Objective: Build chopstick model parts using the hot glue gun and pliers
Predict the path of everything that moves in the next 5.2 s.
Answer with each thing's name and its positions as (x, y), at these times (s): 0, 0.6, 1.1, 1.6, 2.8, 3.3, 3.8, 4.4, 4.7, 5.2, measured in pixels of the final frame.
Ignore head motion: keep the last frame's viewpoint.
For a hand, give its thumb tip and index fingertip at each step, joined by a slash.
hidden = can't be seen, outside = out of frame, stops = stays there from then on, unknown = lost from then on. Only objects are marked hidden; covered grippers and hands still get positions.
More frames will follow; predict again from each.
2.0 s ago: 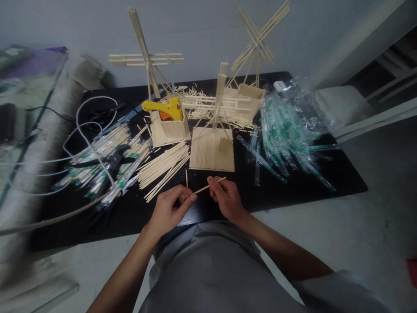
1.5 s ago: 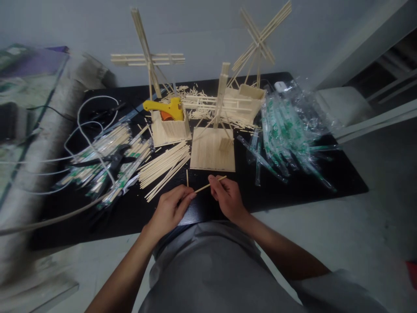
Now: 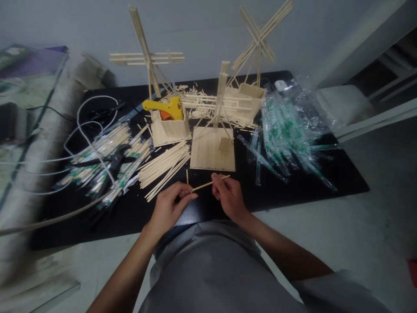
left hand: (195, 195)/(193, 193) (190, 193)/(193, 192) (190, 192)/(193, 192) (190, 190)/(190, 192) (186, 186)/(184, 181) (184, 186)/(182, 187) (178, 184)/(183, 188) (179, 189)/(172, 209) (172, 184)/(164, 205) (165, 166)/(163, 169)

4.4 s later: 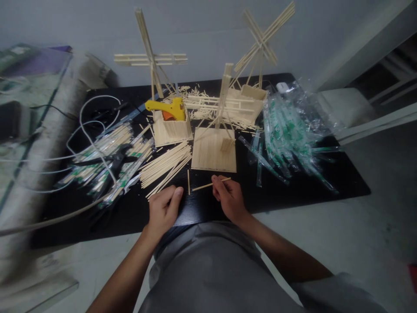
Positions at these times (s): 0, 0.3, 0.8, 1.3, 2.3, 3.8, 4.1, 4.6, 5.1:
left hand: (180, 189)/(173, 210) (174, 184)/(165, 205) (167, 166)/(164, 169) (196, 193)/(195, 198) (198, 198)/(189, 207) (187, 188)/(190, 188) (185, 190)/(191, 185) (188, 188)/(189, 188) (187, 188)/(189, 188)
right hand: (213, 176)/(218, 197) (212, 176)/(216, 197) (213, 176)/(217, 197) (212, 177)/(217, 198) (203, 184)/(212, 205) (205, 183)/(201, 181) (207, 183)/(204, 179) (210, 185)/(205, 187) (207, 185)/(203, 187)

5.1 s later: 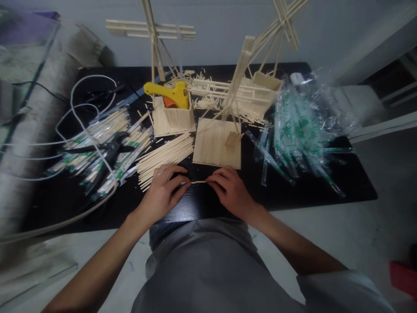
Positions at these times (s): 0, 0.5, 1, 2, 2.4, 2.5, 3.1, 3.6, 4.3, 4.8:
short wooden chopstick piece: (189, 183) (190, 182) (190, 182) (191, 182) hidden hidden hidden hidden (180, 184) (180, 184)
left hand: (187, 183)/(189, 183) (188, 183)/(190, 183) (188, 184)/(190, 183) (188, 184)/(191, 183) (192, 183)/(196, 183) (192, 183)/(197, 183) (194, 184)/(197, 183) (193, 184)/(196, 182) (169, 173)/(169, 174) (168, 172)/(164, 174)
right hand: (209, 181)/(205, 183) (209, 181)/(206, 183) (209, 180)/(206, 183) (210, 180)/(205, 183) (209, 180)/(204, 183) (209, 180)/(204, 183) (208, 180)/(204, 182) (208, 182)/(205, 181) (213, 180)/(209, 179) (220, 175)/(218, 176)

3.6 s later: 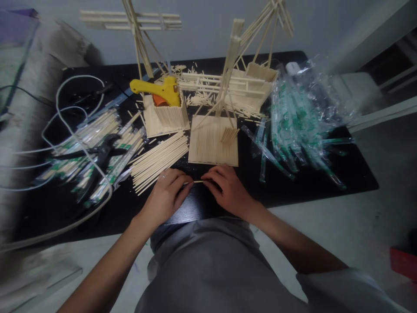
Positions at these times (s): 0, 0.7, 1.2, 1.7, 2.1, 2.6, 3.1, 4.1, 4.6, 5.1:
long wooden chopstick: hidden hidden hidden (180, 183) (190, 194) (192, 189) (201, 185) (225, 190) hidden hidden
black cutting pliers: (102, 153) (102, 153) (102, 153) (102, 153) (102, 153) (102, 153) (101, 157) (80, 160) (183, 180) (187, 185)
left hand: (190, 184)/(192, 182) (164, 175)/(163, 175) (163, 173)/(160, 176) (169, 190)/(169, 190) (173, 199)/(174, 195) (161, 196)/(159, 198) (126, 168)/(120, 156) (86, 168)/(74, 161) (167, 200)/(166, 183) (173, 204)/(173, 191)
right hand: (205, 181)/(202, 181) (210, 179)/(206, 179) (217, 173)/(214, 175) (229, 165)/(227, 163) (210, 192)/(208, 192) (217, 187)/(221, 181) (223, 161)/(221, 157) (208, 173)/(205, 169) (203, 181)/(199, 181) (206, 184)/(204, 188)

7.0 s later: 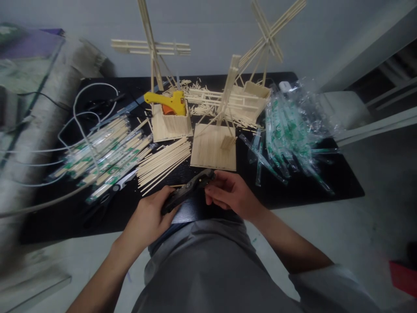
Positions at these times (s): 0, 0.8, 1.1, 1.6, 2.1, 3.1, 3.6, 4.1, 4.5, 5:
long wooden chopstick: hidden hidden (223, 201) (227, 205) (228, 205) (220, 193) (220, 192) (213, 194) (209, 197) (199, 190)
black cutting pliers: (187, 190) (187, 191) (172, 183) (183, 186) (185, 187) hidden hidden (112, 162) stops
left hand: (178, 202)/(179, 197) (180, 204)/(176, 208) (177, 199)/(173, 209) (175, 203)/(168, 186) (169, 204)/(168, 189) unknown
right hand: (204, 187)/(205, 190) (205, 184)/(203, 194) (207, 182)/(202, 192) (205, 179)/(203, 190) (205, 180)/(205, 192) (208, 185)/(200, 177) (209, 192)/(202, 190) (195, 197)/(193, 196) (193, 200)/(189, 200) (213, 188)/(211, 179)

